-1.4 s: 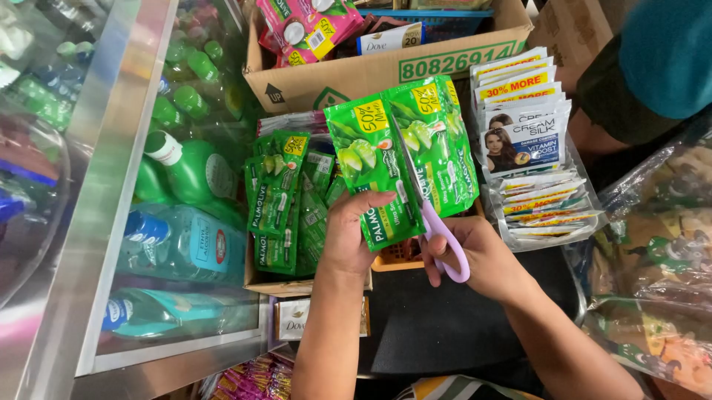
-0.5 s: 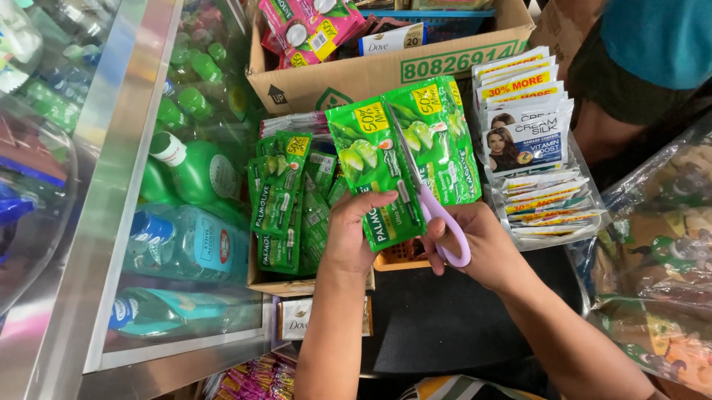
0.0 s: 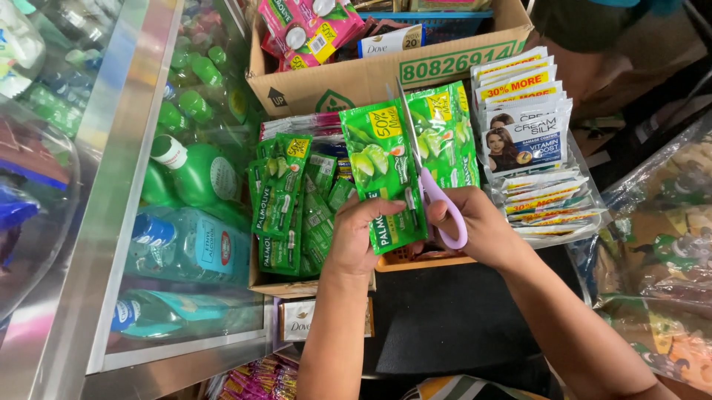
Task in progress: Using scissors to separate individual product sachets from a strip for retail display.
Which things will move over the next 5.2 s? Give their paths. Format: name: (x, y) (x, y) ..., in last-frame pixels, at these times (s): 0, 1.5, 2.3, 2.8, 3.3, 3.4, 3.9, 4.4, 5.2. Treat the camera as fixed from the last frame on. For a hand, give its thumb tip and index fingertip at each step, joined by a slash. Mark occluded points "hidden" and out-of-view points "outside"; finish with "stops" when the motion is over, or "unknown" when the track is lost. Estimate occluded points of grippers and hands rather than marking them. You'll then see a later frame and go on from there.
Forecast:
lilac-handled scissors: (428, 183) (435, 141) (261, 156) (476, 263) (485, 249) (486, 245) (467, 267) (448, 259) (449, 260)
green Palmolive sachet strip: (443, 139) (443, 125) (443, 125) (464, 125) (464, 119) (462, 109) (463, 122) (441, 152) (442, 146)
green Palmolive sachet: (382, 176) (388, 175) (283, 198) (293, 200) stops
green Palmolive sachet: hidden hidden hidden hidden hidden hidden (390, 144) (384, 168) (387, 171)
left hand: (394, 205)/(398, 183) (362, 172)/(388, 156) (405, 191)/(394, 147) (464, 181)/(450, 165) (440, 105)/(449, 109) (432, 96)/(445, 91) (382, 142)/(403, 125) (378, 167)/(392, 151) (381, 172)/(392, 156)
right hand: (431, 203)/(421, 227) (406, 185)/(416, 181) (288, 200)/(325, 178) (487, 322)/(466, 313) (516, 275)/(462, 298) (519, 271)/(456, 294) (465, 310)/(472, 304) (463, 302)/(429, 280) (461, 303)/(437, 281)

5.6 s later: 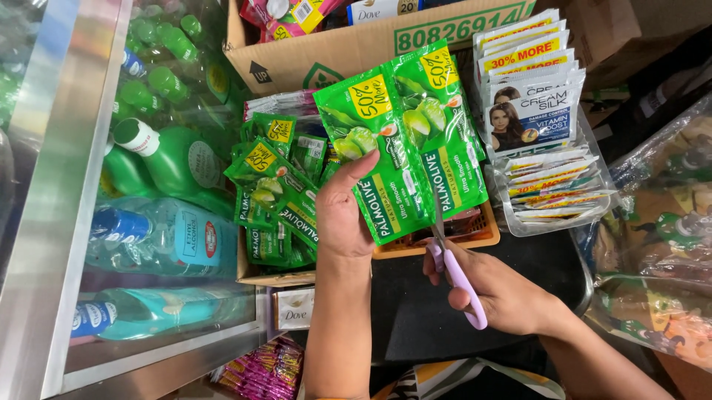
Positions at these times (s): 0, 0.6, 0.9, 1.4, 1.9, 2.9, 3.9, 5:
lilac-handled scissors: (444, 249) (445, 249) (443, 247) (438, 246) (437, 241) (437, 235) (437, 221) (433, 216)
left hand: (368, 158)/(382, 142) (364, 159)/(377, 146) (361, 159)/(373, 142) (357, 157)/(371, 133) (356, 158)/(369, 135) (358, 159)/(368, 138) (364, 164)/(378, 144) (360, 167)/(379, 158)
right hand: (457, 298)/(429, 268) (459, 296)/(426, 272) (460, 296)/(433, 282) (441, 292)/(456, 299) (435, 281)/(445, 290) (437, 263)/(451, 281) (436, 257)/(437, 265) (431, 254)/(437, 262)

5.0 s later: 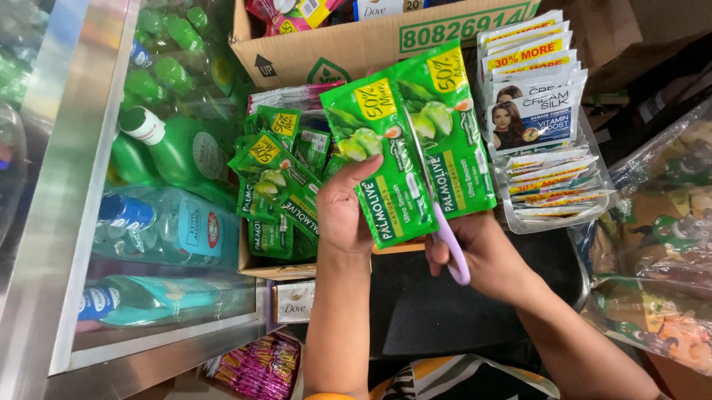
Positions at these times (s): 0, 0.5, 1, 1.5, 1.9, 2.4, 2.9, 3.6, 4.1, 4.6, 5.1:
lilac-handled scissors: (438, 213) (498, 242) (475, 207) (444, 183) (437, 182) (432, 181) (432, 172) (434, 147) (371, 95) (291, 12) (306, 45)
green Palmolive sachet strip: (447, 131) (447, 128) (454, 131) (445, 122) (444, 120) (441, 116) (442, 116) (452, 110) (422, 90) (400, 138) (378, 160)
green Palmolive sachet: (380, 159) (379, 154) (388, 160) (385, 162) (379, 162) (374, 159) (374, 161) (389, 166) (371, 157) (259, 82) (268, 172)
left hand: (369, 162)/(387, 154) (372, 160)/(388, 139) (376, 163)/(394, 148) (382, 166)/(411, 137) (377, 169)/(397, 139) (372, 163)/(389, 126) (372, 170)/(392, 145) (388, 177)/(406, 147) (362, 156)/(392, 155) (333, 138)/(355, 114) (386, 168)/(368, 143)
right hand: (435, 251)/(441, 259) (550, 290)/(513, 302) (507, 245)/(481, 262) (457, 215)/(443, 234) (446, 221)/(433, 232) (441, 229)/(452, 241) (441, 214)/(443, 239) (440, 194)/(455, 219) (402, 149)/(405, 121) outside/(270, 22) (279, 50)/(289, 68)

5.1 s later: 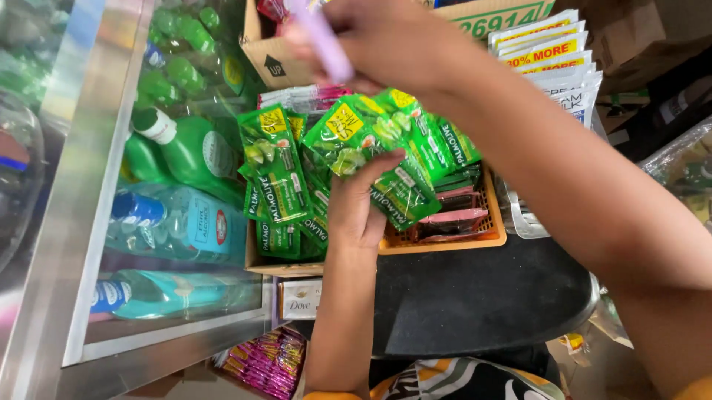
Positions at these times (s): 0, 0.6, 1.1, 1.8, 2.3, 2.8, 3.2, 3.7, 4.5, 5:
lilac-handled scissors: (319, 39) (511, 309) (471, 271) (470, 269) (467, 271) (466, 269) (462, 261) (459, 253) (454, 241) (453, 233)
green Palmolive sachet strip: (389, 156) (425, 133) (439, 140) (439, 141) (442, 139) (438, 140) (437, 141) (448, 147) stops
green Palmolive sachet: hidden (365, 167) (379, 174) (378, 174) (378, 172) (375, 173) (378, 175) (386, 182) stops
left hand: (397, 163)/(380, 138) (376, 165)/(367, 119) (396, 177)/(384, 130) (391, 178)/(387, 153) (387, 197)/(386, 155) (389, 197)/(385, 148) (388, 197)/(390, 157) (399, 206)/(405, 153) (400, 205)/(403, 161) (397, 205)/(401, 161)
right hand: (292, 44)/(302, 62) (547, 356)/(502, 334) (511, 315)/(458, 306) (492, 329)/(457, 303) (482, 313)/(480, 316) (472, 308)/(488, 316) (467, 307)/(491, 315) (475, 299)/(462, 298) (470, 288)/(447, 287) (467, 286)/(457, 287)

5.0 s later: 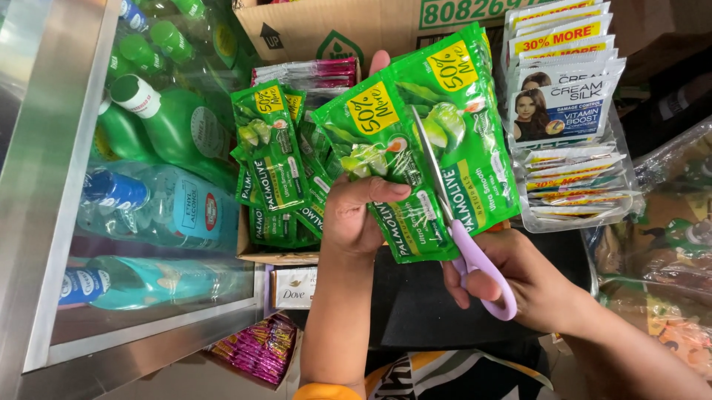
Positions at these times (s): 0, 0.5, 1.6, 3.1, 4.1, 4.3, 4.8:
lilac-handled scissors: (458, 229) (455, 222) (534, 235) (460, 183) (397, 111) (391, 97) (352, 26)
green Palmolive sachet strip: (461, 128) (462, 125) (470, 132) (470, 116) (430, 79) stops
green Palmolive sachet: (384, 167) (383, 164) (381, 176) (391, 173) (363, 157) (366, 166) (265, 197)
left hand: (398, 195)/(404, 145) (395, 194)/(403, 139) (389, 197)/(403, 148) (391, 198)/(410, 187) (375, 172)/(393, 140) (362, 158)/(402, 120) (373, 135)/(372, 101)
right hand: (474, 289)/(458, 286) (471, 287)/(468, 293) (579, 285)/(557, 292) (463, 238)/(487, 253) (425, 180)/(439, 142) (405, 159)/(413, 146) (321, 35)/(341, 49)

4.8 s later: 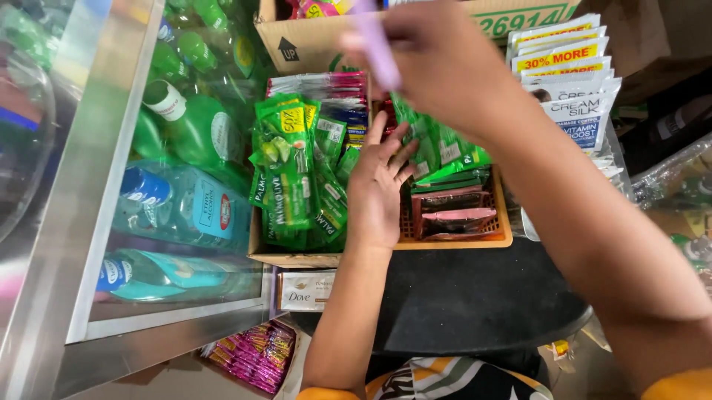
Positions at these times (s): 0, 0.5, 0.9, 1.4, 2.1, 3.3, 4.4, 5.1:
lilac-handled scissors: (374, 44) (450, 113) (524, 172) (477, 321) (457, 246) (452, 245) (445, 240) (460, 240)
green Palmolive sachet strip: (439, 144) (413, 118) (421, 133) (418, 138) (425, 143) (421, 144) (416, 140) (423, 154)
left hand: (385, 143)/(383, 113) (382, 142)/(401, 131) (355, 143)/(389, 127) (355, 143)/(386, 115) (376, 151)/(404, 131) (365, 140)/(403, 119) (363, 143)/(397, 121) (390, 165)/(411, 139)
right hand: (347, 51)/(362, 64) (402, 180)/(419, 133) (503, 239)/(467, 194) (495, 364)/(460, 349) (482, 290)/(431, 280) (461, 289)/(453, 288) (439, 275)/(447, 283) (473, 283)/(465, 288)

